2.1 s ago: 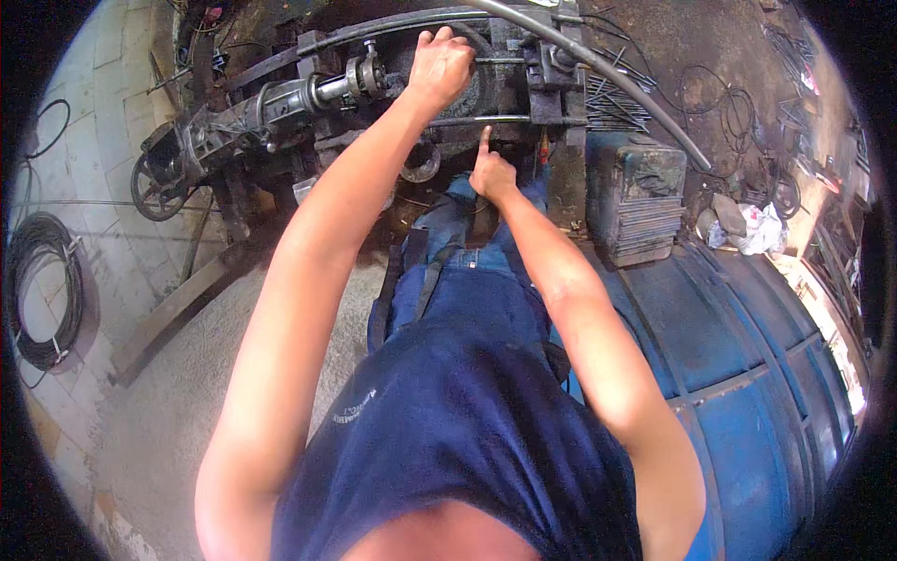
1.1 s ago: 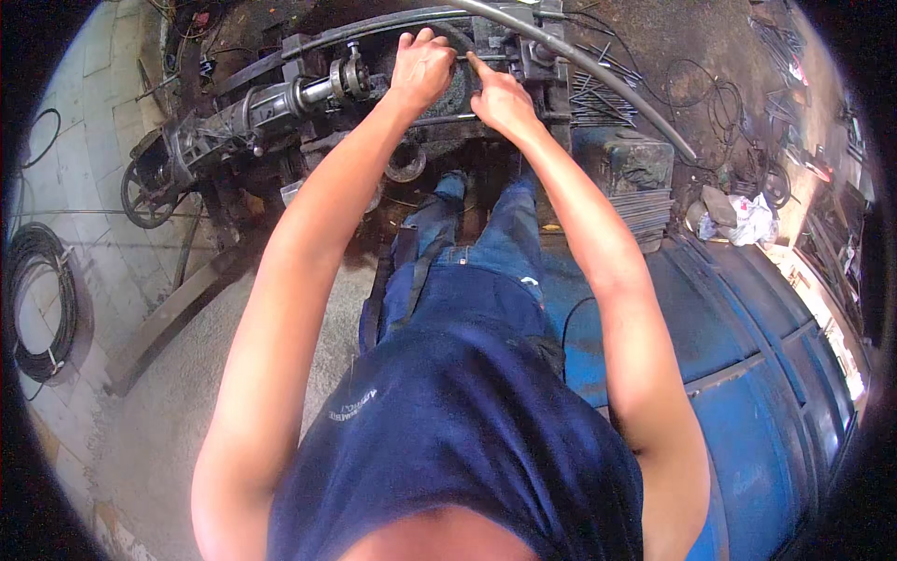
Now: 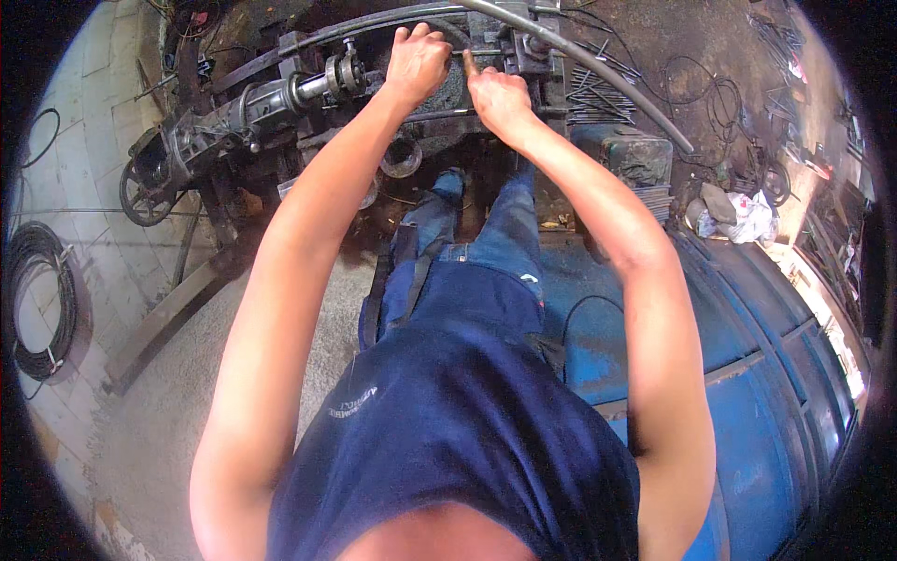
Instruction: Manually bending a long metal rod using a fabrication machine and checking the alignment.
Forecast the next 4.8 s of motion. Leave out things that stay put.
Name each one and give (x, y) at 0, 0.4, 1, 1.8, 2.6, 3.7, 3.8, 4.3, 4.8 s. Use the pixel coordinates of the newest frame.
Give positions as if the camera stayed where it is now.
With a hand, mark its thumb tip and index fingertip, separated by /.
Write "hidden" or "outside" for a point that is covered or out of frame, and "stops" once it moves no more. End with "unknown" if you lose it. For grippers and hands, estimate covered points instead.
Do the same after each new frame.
right hand: (483, 88)/(469, 53) (480, 83)/(469, 46) (486, 83)/(472, 45) (484, 88)/(468, 53) (455, 83)/(461, 55) (459, 90)/(470, 48) (470, 89)/(470, 48) (485, 93)/(470, 53) (478, 78)/(469, 51)

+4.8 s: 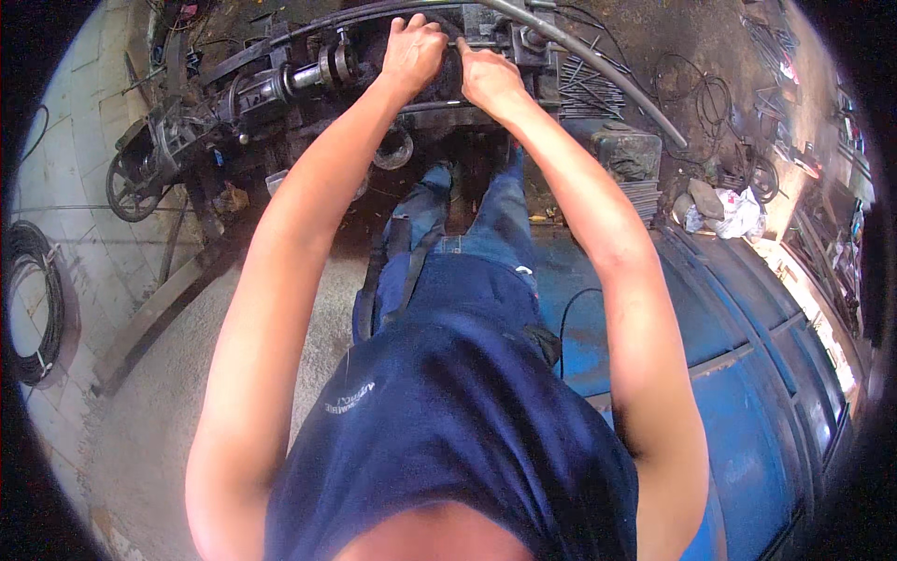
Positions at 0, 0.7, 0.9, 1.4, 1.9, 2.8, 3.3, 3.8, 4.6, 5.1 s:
small thin oil applicator: hidden hidden hidden (436, 105) (410, 150) (397, 144) stops
left hand: (432, 51)/(442, 37) (436, 50)/(444, 41) (440, 49)/(443, 41) (426, 97)/(423, 86) (403, 162)/(397, 147) (321, 213)/(317, 217) (303, 205)/(326, 198) (307, 226)/(327, 220) (310, 228)/(326, 225) (374, 238)/(381, 239)
right hand: (472, 70)/(464, 43) (485, 82)/(467, 40) (478, 100)/(484, 106) (452, 117)/(458, 104) (423, 145)/(426, 142) (458, 135)/(459, 132) (593, 43)/(595, 33) (548, 14)/(541, 7) (524, 150)/(529, 144) (518, 129)/(520, 136)

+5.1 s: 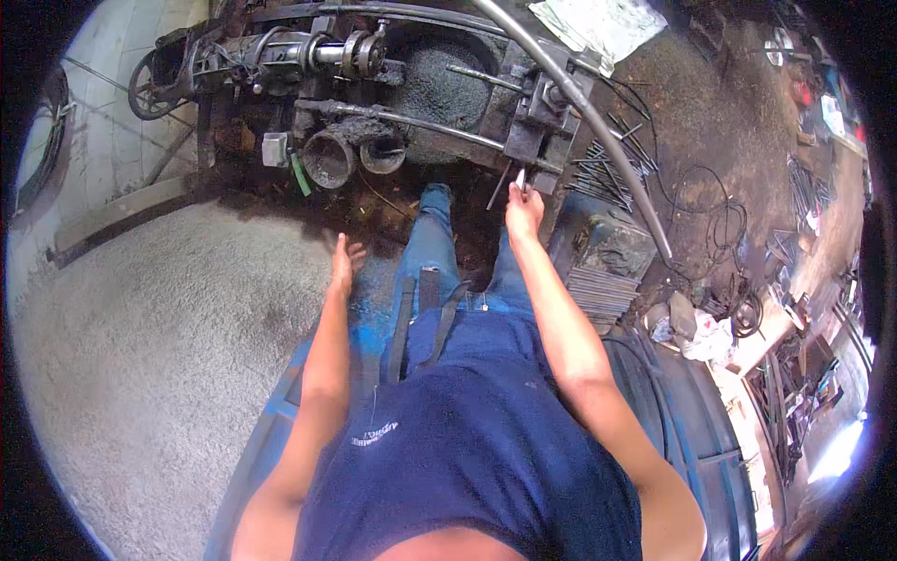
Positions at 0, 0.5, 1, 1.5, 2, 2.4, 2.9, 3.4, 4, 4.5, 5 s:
wooden-handled brush: (520, 182) (525, 213) (419, 87) (396, 99) (395, 68) (449, 53) (447, 126) (520, 213) (512, 173) stops
left hand: (339, 233)/(348, 237) (360, 244)/(363, 245) (356, 255)/(358, 254) (354, 273)/(354, 273) (350, 262)/(351, 260) (358, 262)/(356, 262) (358, 265)/(357, 263) (348, 253)/(352, 256) (274, 190)/(303, 192) (258, 182)/(283, 190) (253, 137)/(265, 148)
right hand: (514, 182)/(514, 190) (532, 237)/(537, 236) (426, 111)/(428, 97) (410, 116)/(413, 104) (409, 96)/(410, 85) (452, 107)/(466, 72) (451, 139)/(454, 121) (530, 229)/(516, 231) (531, 195)/(541, 202) (623, 83)/(623, 73) (571, 80)/(553, 67)

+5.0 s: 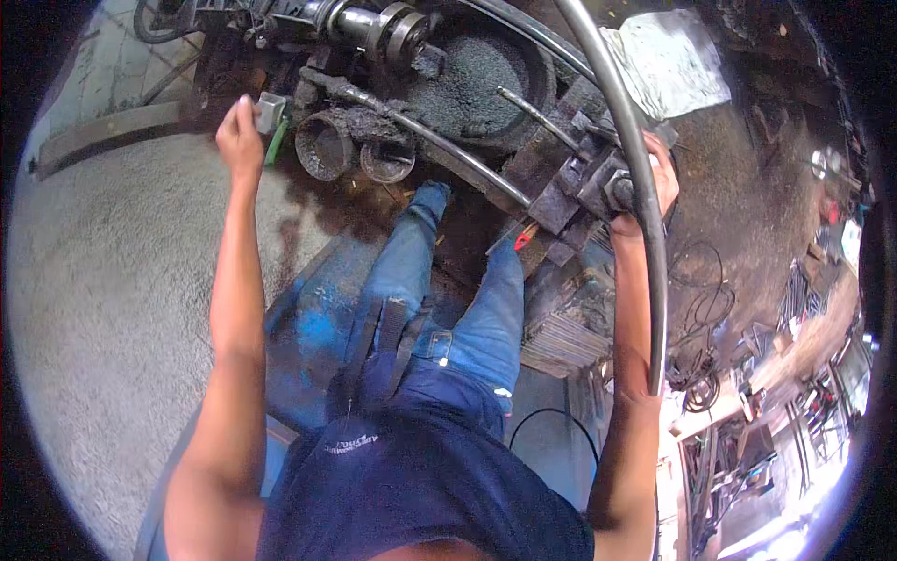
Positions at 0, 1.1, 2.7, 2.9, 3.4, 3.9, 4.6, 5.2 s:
left hand: (243, 100)/(256, 114) outside outside outside outside outside outside outside
right hand: (645, 167)/(629, 137) (580, 100)/(562, 78) (557, 90)/(543, 69) (562, 90)/(546, 71) (555, 82)/(541, 67) (574, 95)/(547, 81) (582, 104)/(548, 93) (583, 90)/(547, 83)

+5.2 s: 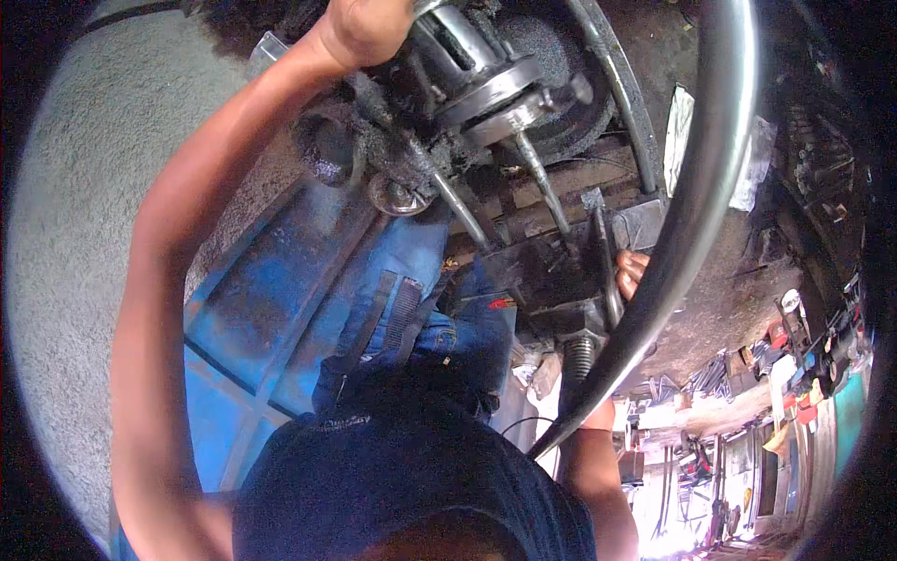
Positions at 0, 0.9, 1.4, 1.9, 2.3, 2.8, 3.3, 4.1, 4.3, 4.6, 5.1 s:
left hand: outside outside (275, 106)/(271, 84) (304, 88)/(311, 69) (312, 91)/(312, 65) (292, 113)/(289, 85) (304, 98)/(305, 68) (307, 109)/(315, 84) (309, 102)/(315, 74) (310, 101)/(315, 69) (305, 95)/(312, 69)
right hand: (637, 334)/(617, 274) (631, 323)/(650, 282) (618, 304)/(638, 289) (617, 301)/(633, 279) (628, 288)/(639, 264) (626, 273)/(640, 249) (649, 293)/(649, 267) (650, 291)/(643, 278) stops

